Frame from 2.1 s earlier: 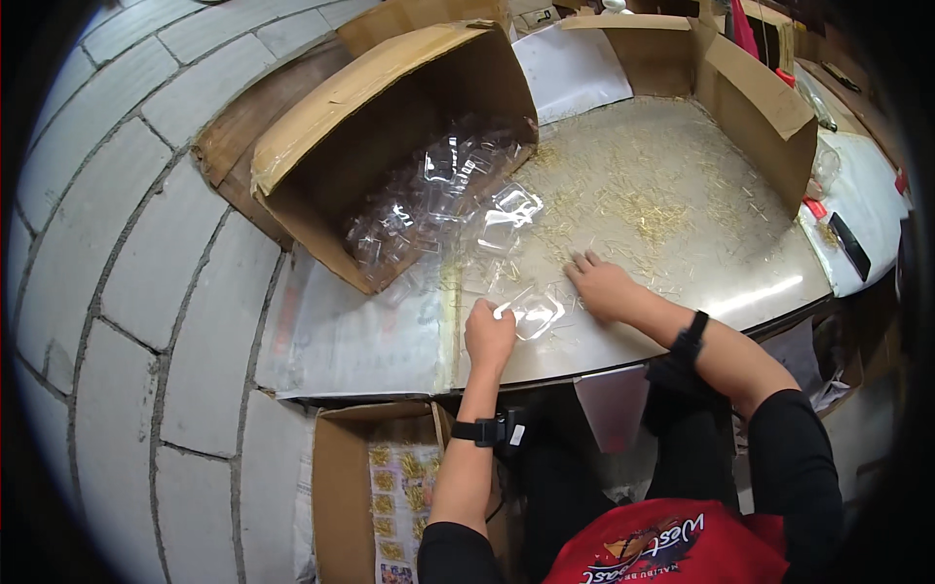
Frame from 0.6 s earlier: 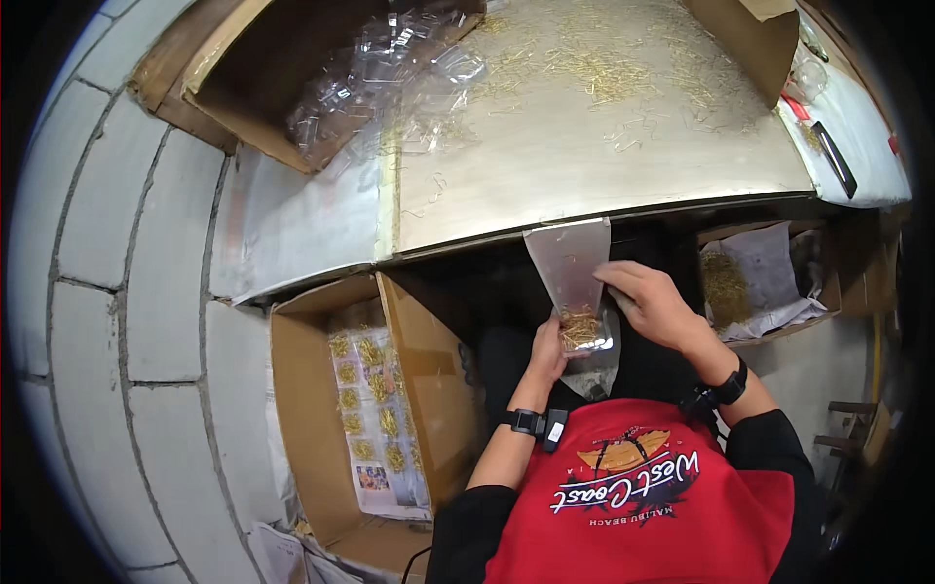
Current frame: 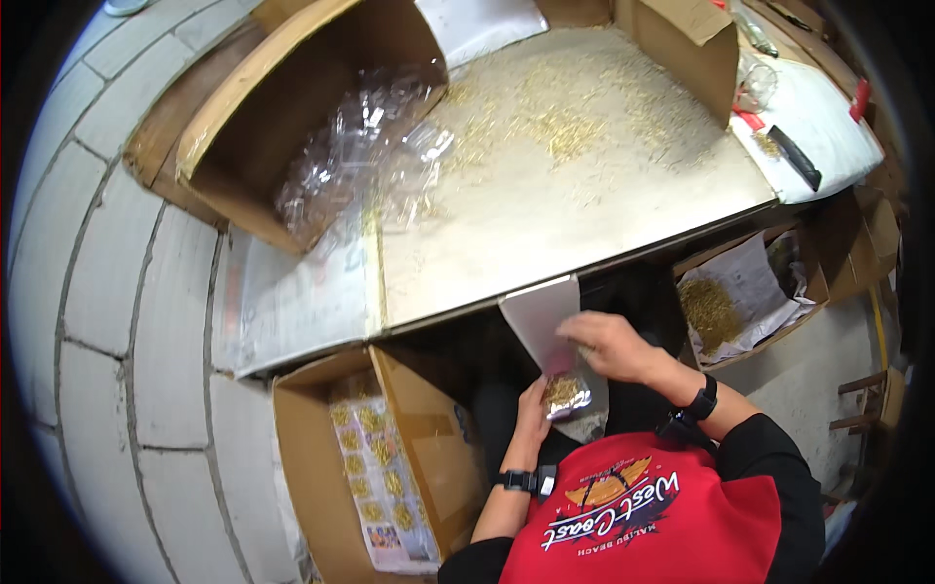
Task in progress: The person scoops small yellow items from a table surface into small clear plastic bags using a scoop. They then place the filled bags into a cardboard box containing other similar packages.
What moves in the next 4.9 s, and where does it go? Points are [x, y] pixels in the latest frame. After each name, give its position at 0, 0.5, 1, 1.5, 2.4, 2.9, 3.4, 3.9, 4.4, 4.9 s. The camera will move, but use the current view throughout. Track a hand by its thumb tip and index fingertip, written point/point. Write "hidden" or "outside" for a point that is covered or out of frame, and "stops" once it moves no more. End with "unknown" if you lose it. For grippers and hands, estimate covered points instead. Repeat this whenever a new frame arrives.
small clear plastic container: [565, 396] [562, 391] [563, 392] [562, 388] [570, 402] [547, 396] [546, 389] [542, 395] [525, 411] [529, 405]
left hand: [543, 377]/[559, 374] [543, 379]/[552, 374] [542, 379]/[549, 375] [542, 381]/[550, 372] [546, 381]/[565, 380] [528, 393]/[546, 367] [552, 394]/[542, 365] [513, 381]/[533, 377] [508, 407]/[513, 399] [509, 402]/[516, 393]
right hand: [581, 342]/[567, 328] [559, 216]/[556, 189] [568, 213]/[559, 193] [522, 237]/[520, 208] [612, 363]/[598, 349] [566, 403]/[552, 371] [581, 397]/[558, 373] [571, 365]/[555, 339] [386, 319]/[367, 304] [373, 283]/[368, 262]

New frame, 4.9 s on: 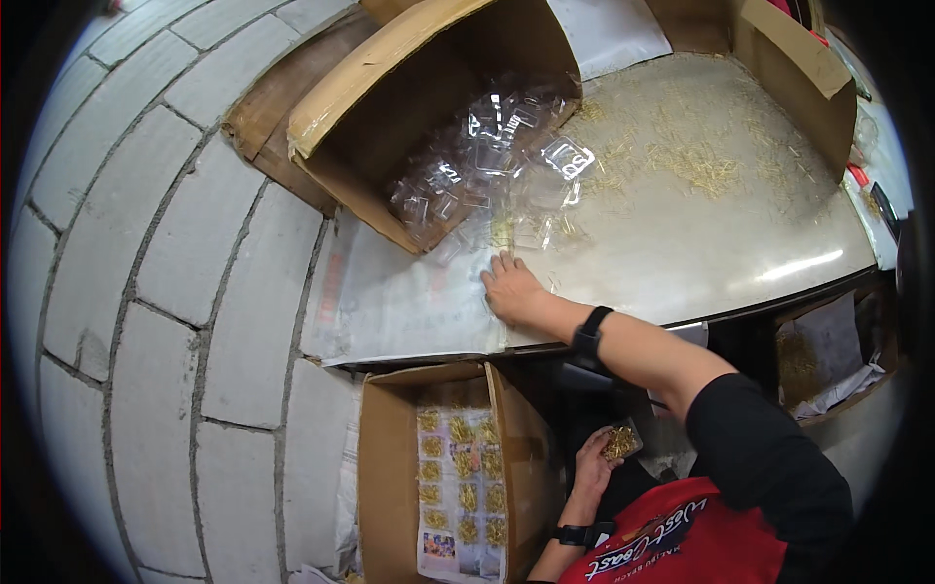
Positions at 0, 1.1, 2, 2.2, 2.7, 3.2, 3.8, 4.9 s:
small clear plastic container: [621, 441] [659, 425] [638, 442] [612, 446] [480, 476] [472, 545] [533, 563] hidden
left hand: [604, 436]/[611, 427] [635, 406]/[651, 403] [621, 424]/[633, 420] [594, 424]/[611, 422] [437, 475]/[462, 464] [454, 554]/[459, 548] [512, 567]/[514, 567] [547, 230]/[536, 236]
right hand: [492, 297]/[488, 274] [661, 290]/[642, 269] [669, 446]/[659, 420] [640, 460]/[622, 438] [643, 417]/[617, 395] [677, 377]/[663, 354] [667, 414]/[642, 399] [710, 253]/[701, 223]

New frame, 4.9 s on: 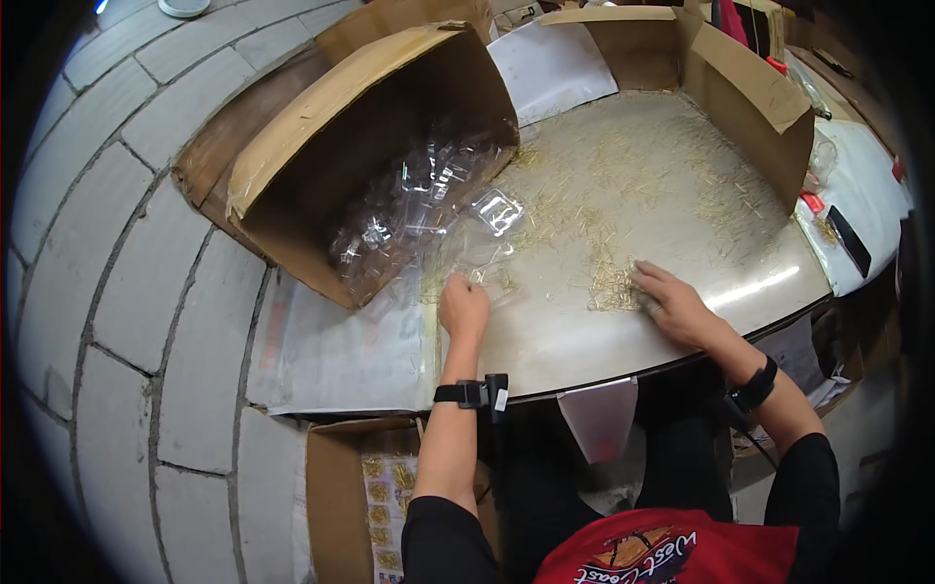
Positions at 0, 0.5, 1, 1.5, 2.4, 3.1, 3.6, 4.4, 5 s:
small clear plastic container: [491, 286] [498, 286] [525, 318] [537, 335] [574, 437] [605, 440] [596, 465] [559, 472] [598, 470]
left hand: [477, 282]/[467, 288] [485, 285]/[478, 292] [509, 307]/[508, 308] [514, 310]/[516, 311] [553, 414]/[559, 411] [564, 444]/[576, 437] [576, 473]/[563, 476] [541, 466]/[551, 449] [578, 449]/[590, 446]
right hand: [645, 301]/[635, 271] [611, 303]/[612, 270] [543, 304]/[548, 282] [552, 303]/[550, 300] [591, 405]/[581, 394] [625, 419]/[624, 410] [616, 441]/[614, 436] [626, 365]/[634, 345] [596, 317]/[594, 284]

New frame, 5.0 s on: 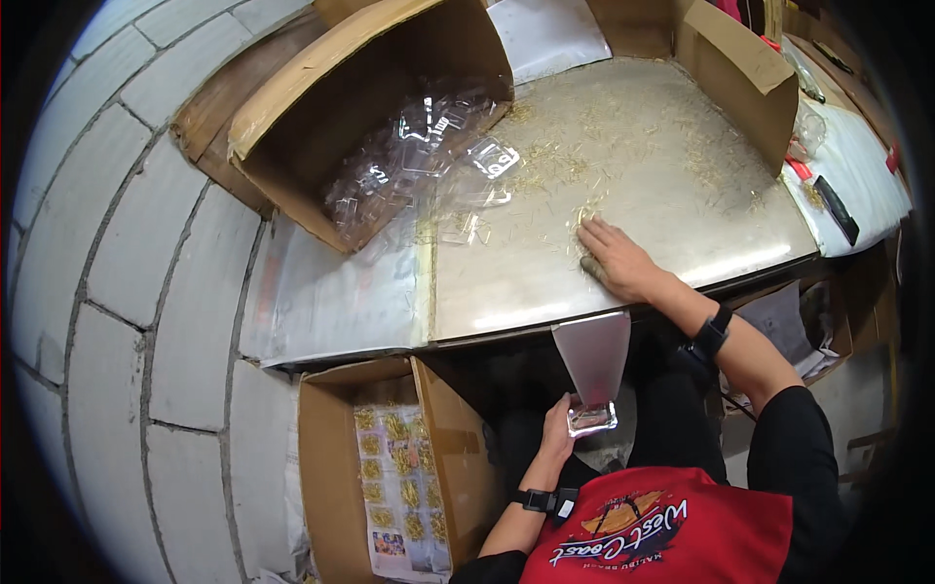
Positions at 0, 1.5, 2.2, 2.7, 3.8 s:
left hand: [571, 396]/[583, 394] [567, 418]/[582, 414] [558, 404]/[581, 406] [548, 401]/[576, 398] [549, 402]/[568, 393]
right hand: [588, 259]/[585, 227] [610, 440]/[583, 432] [584, 421]/[581, 407] [610, 408]/[588, 387] [593, 408]/[581, 382]

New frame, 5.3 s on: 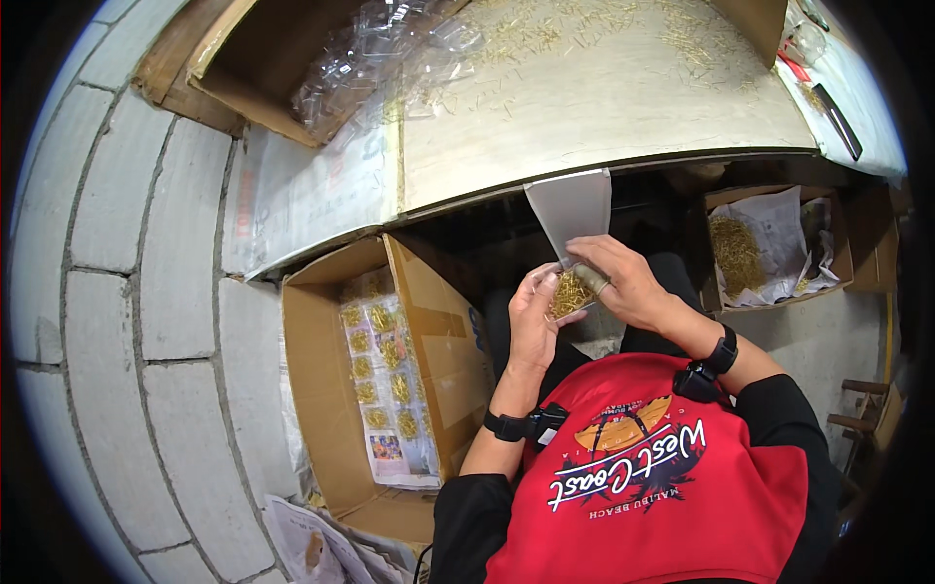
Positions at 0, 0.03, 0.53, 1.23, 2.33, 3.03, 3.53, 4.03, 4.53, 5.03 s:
small clear plastic container: [567, 292] [567, 292] [562, 286] [551, 286] [544, 278] [549, 276] [372, 340] [422, 464] [476, 486] [485, 457]
left hand: [554, 279]/[558, 265] [556, 280]/[558, 265] [559, 288]/[553, 266] [529, 278]/[540, 267] [519, 262]/[532, 249] [543, 274]/[538, 258] [327, 345]/[356, 324] [406, 467]/[408, 460] [460, 483]/[466, 476] [442, 475]/[443, 477]
right hand: [588, 275]/[576, 250] [589, 274]/[576, 250] [568, 286]/[558, 247] [580, 288]/[564, 248] [564, 313]/[539, 274] [575, 269]/[579, 274] [554, 282]/[553, 287] [575, 304]/[574, 306] [569, 323]/[562, 316] [574, 339]/[557, 330]

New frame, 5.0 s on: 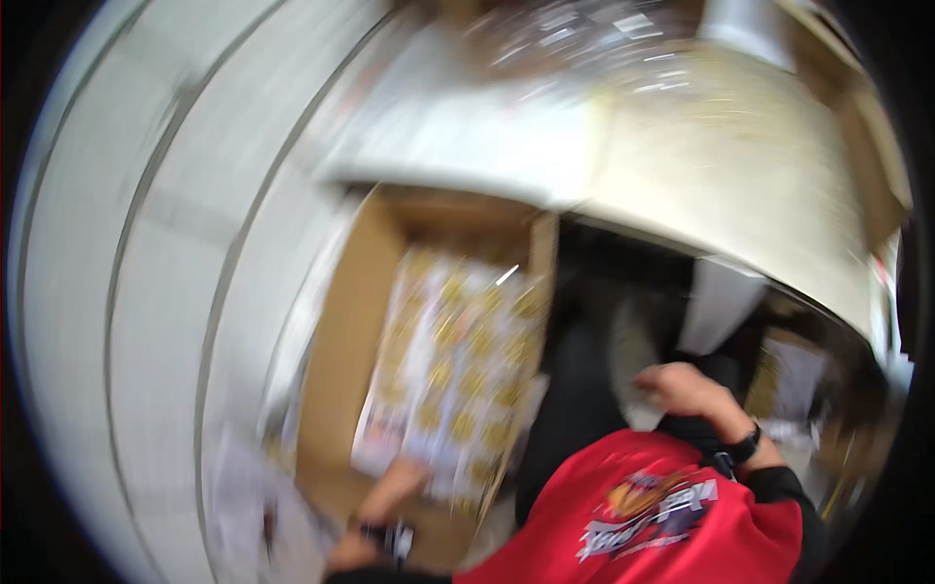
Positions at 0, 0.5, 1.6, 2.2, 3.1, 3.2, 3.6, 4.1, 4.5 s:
small clear plastic container: hidden [643, 104] [620, 167] [657, 274] [671, 363] [668, 360] [672, 373] [630, 366] [630, 363]
left hand: [428, 474]/[427, 476] [549, 185]/[543, 186] [607, 134]/[612, 146] [632, 267]/[627, 240] [657, 325]/[672, 337] [654, 326]/[667, 339] [652, 341]/[663, 351] [618, 348]/[627, 348] [620, 346]/[628, 346]
right hand: [652, 398]/[637, 383] [765, 118]/[779, 114] [766, 188]/[757, 172] [755, 185]/[744, 173] [741, 337]/[734, 315] [733, 348]/[725, 328] [696, 368]/[686, 351] [718, 228]/[706, 207] [669, 176]/[668, 156]

